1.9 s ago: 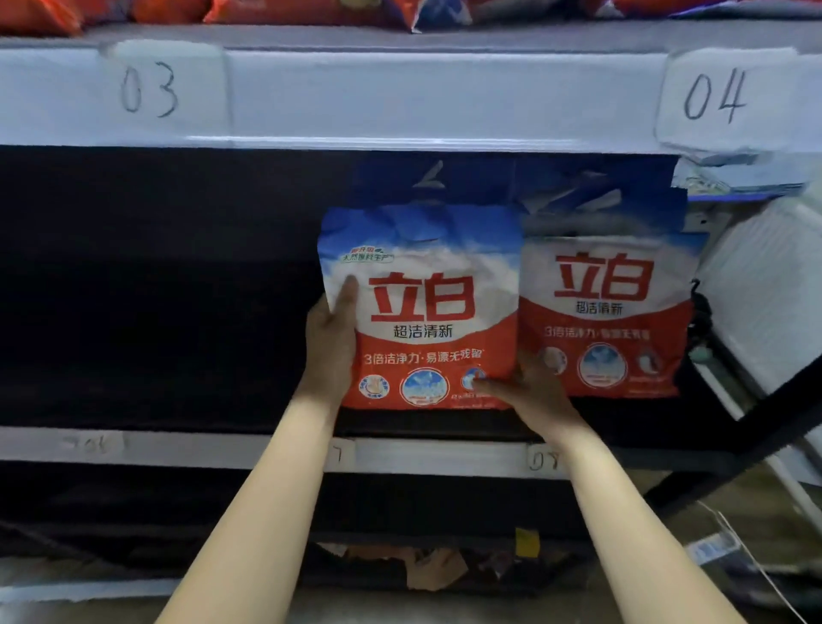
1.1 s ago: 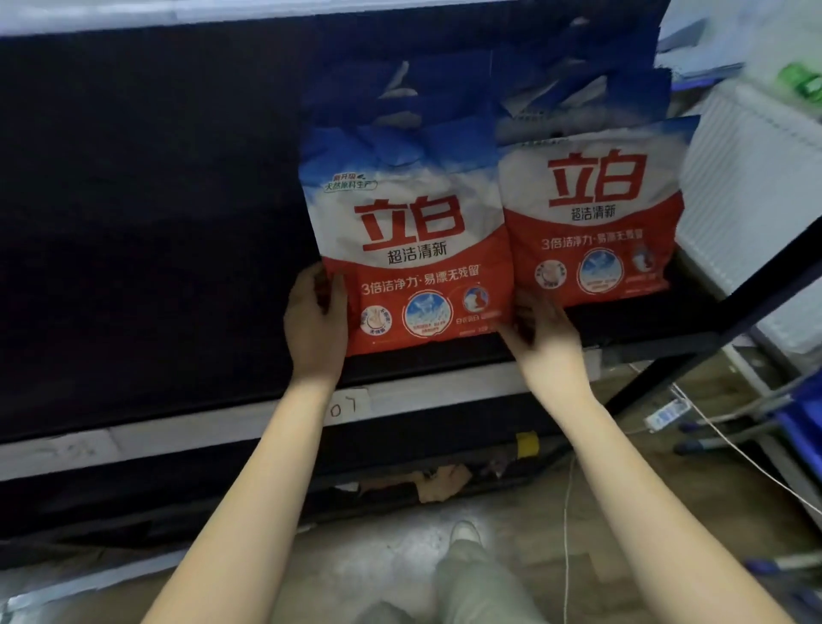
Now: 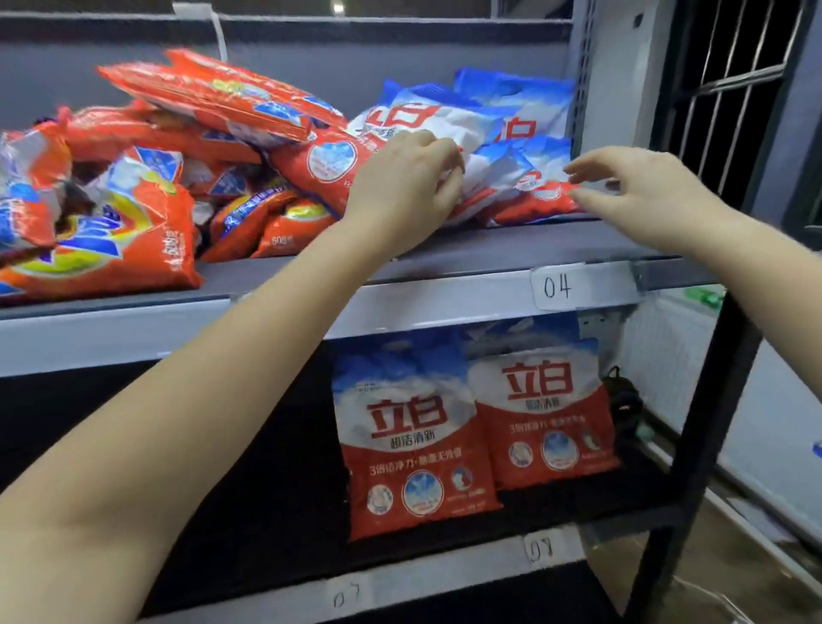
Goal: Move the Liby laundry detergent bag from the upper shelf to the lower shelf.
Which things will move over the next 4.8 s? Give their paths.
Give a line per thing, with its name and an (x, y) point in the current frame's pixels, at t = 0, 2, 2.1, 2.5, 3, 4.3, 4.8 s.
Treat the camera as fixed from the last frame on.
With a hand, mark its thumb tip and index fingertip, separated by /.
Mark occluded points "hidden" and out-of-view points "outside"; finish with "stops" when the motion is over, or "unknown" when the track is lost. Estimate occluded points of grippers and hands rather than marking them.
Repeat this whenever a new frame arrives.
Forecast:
red, white and blue Liby detergent bag: (534, 190) hidden (729, 401) (593, 476) (559, 418) (552, 427) (552, 427)

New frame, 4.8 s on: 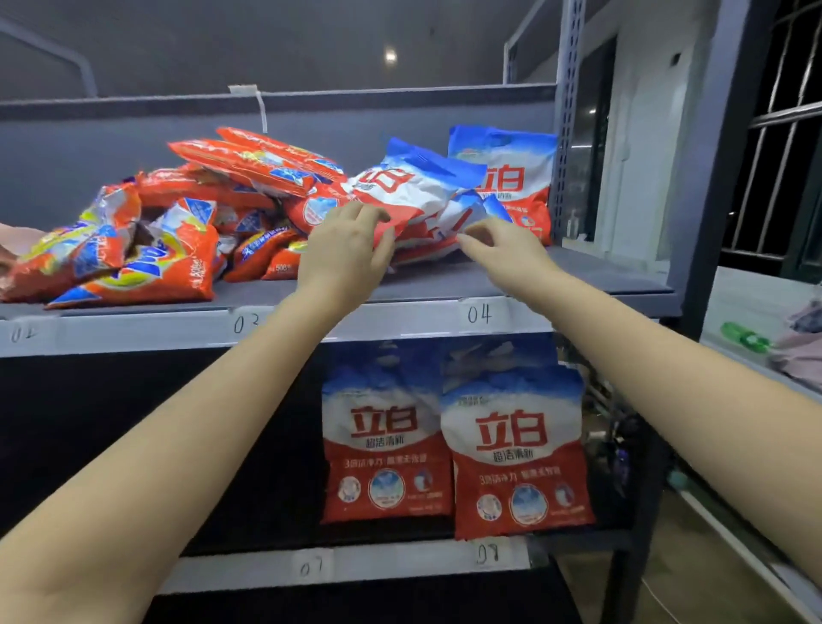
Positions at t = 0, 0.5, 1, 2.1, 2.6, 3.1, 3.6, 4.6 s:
red, white and blue Liby detergent bag: (383, 199) (377, 200) (424, 219) (262, 579) (230, 436) (290, 372) (303, 368) (219, 371)
left hand: (387, 222)/(380, 214) (355, 204)/(347, 185) (349, 167)/(365, 180) (233, 519)/(241, 527) (202, 400)/(210, 403) (255, 350)/(260, 347) (269, 357)/(272, 358) (279, 446)/(290, 421)
right hand: (456, 235)/(459, 237) (384, 214)/(379, 209) (477, 197)/(461, 185) outside/(327, 605) (284, 430)/(284, 429) (324, 366)/(331, 366) (335, 380)/(356, 375) (308, 463)/(323, 421)

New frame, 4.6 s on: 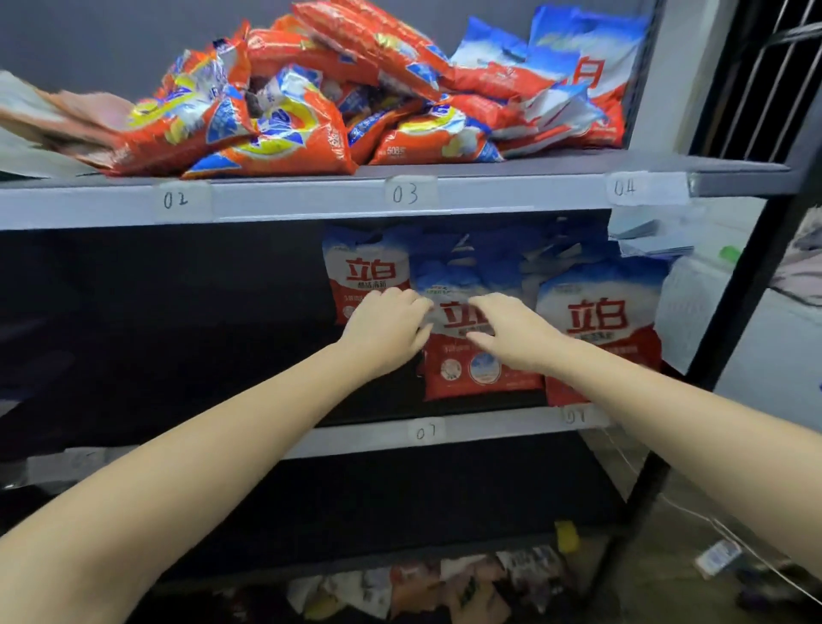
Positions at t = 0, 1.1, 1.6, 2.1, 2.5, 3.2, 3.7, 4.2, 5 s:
red, white and blue Liby detergent bag: (503, 71) (518, 61) (522, 47) (618, 6) (670, 89) (416, 365) (348, 369) (346, 294) (360, 291)
left hand: (434, 317)/(430, 299) (493, 50)/(481, 53) (492, 47)/(488, 46) outside/(517, 0) (553, 53)/(567, 51) (338, 335)/(358, 332) (289, 343)/(301, 343) (303, 279)/(312, 282) (336, 318)/(331, 317)
right hand: (465, 330)/(465, 297) (540, 65)/(542, 88) (528, 46)/(533, 43) outside (775, 81)/(762, 65) (497, 385)/(481, 376) (410, 379)/(407, 374) (390, 293)/(388, 297) (384, 333)/(408, 327)

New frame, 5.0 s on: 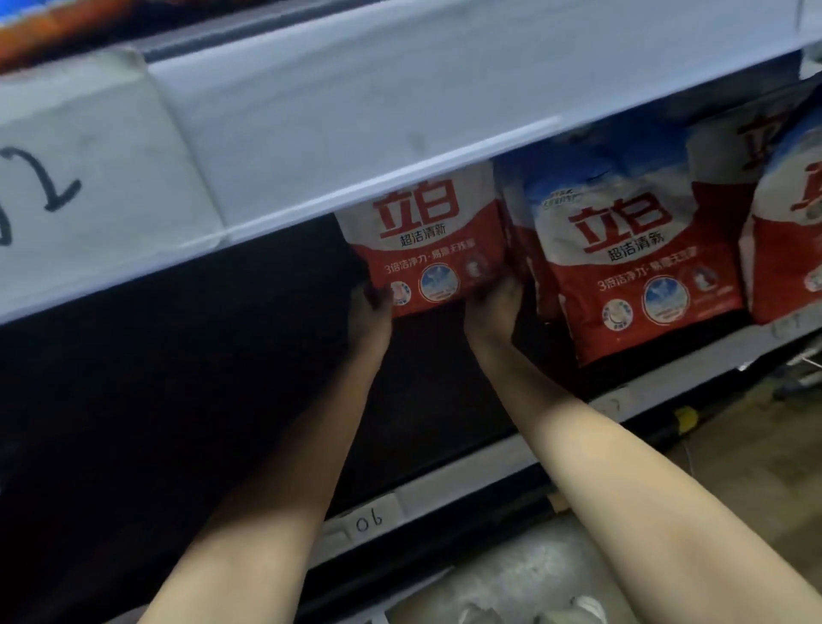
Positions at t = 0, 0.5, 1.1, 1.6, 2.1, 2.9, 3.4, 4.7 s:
red, white and blue Liby detergent bag: (426, 234) (450, 245) stops
left hand: (393, 282)/(376, 278) (523, 379)/(522, 346) outside outside outside outside unknown
right hand: (474, 286)/(501, 267) (568, 386)/(556, 345) outside outside outside outside unknown

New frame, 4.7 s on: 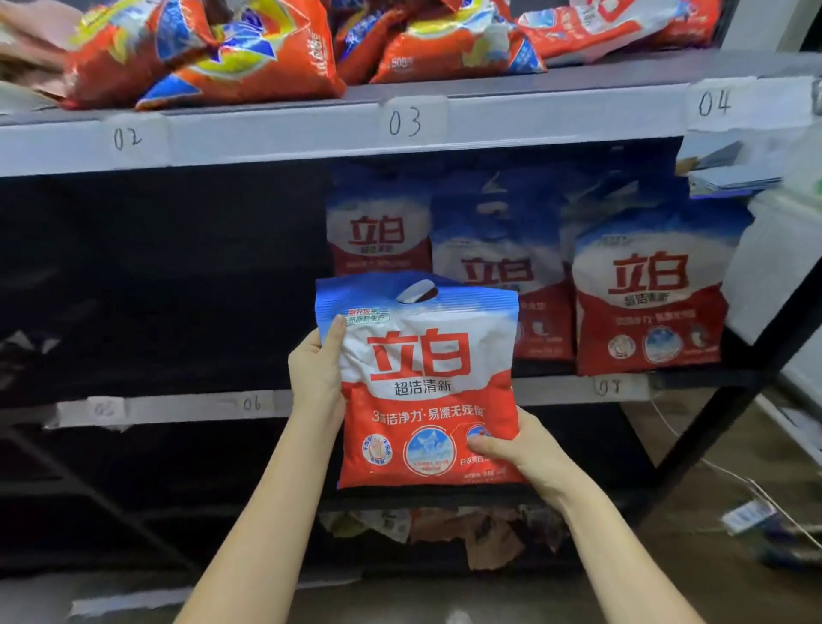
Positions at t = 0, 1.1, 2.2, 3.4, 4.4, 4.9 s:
red, white and blue Liby detergent bag: (424, 382) (363, 253) (372, 251) stops
red, white and blue Liby detergent bag: (597, 28) (597, 28) (597, 28) (578, 28) outside outside
left hand: (344, 318)/(353, 331) (319, 219)/(325, 229) (636, 249)/(629, 245) (572, 2)/(539, 16) outside unknown
right hand: (461, 440)/(464, 407) (400, 264)/(414, 269) (735, 259)/(758, 220) (612, 25)/(616, 28) outside outside

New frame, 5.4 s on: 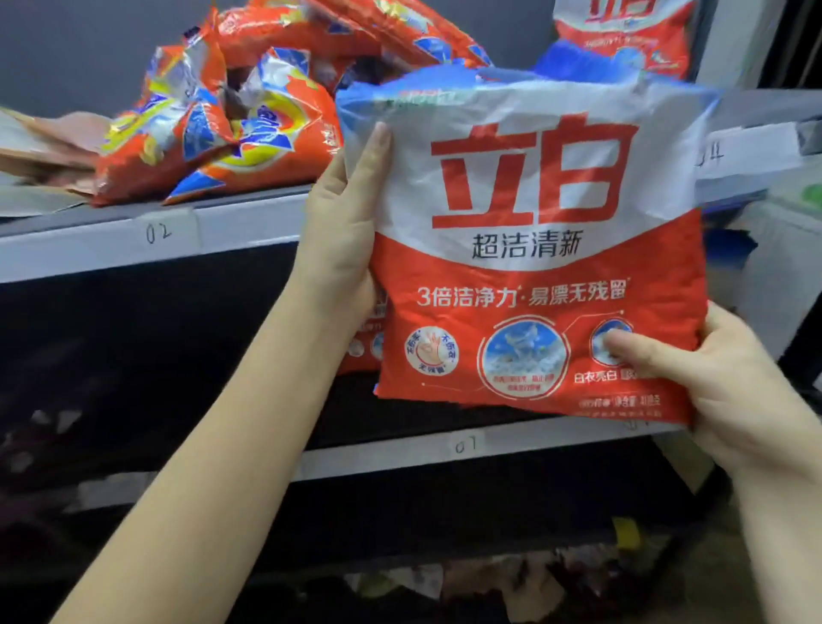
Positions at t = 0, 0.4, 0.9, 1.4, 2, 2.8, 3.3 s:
red, white and blue Liby detergent bag: (533, 251) (370, 435) (348, 363) (369, 334) (371, 330) (378, 341) (378, 341)
left hand: (385, 134)/(406, 127) (271, 369)/(289, 350) (278, 328)/(286, 326) (319, 286)/(317, 283) (314, 324)/(315, 316) (570, 454)/(583, 436) (654, 52)/(641, 36)
right hand: (611, 365)/(605, 305) (418, 501)/(432, 465) (395, 388)/(400, 375) (411, 325)/(413, 324) (423, 364)/(429, 352) (657, 470)/(671, 429) (781, 113)/(790, 74)

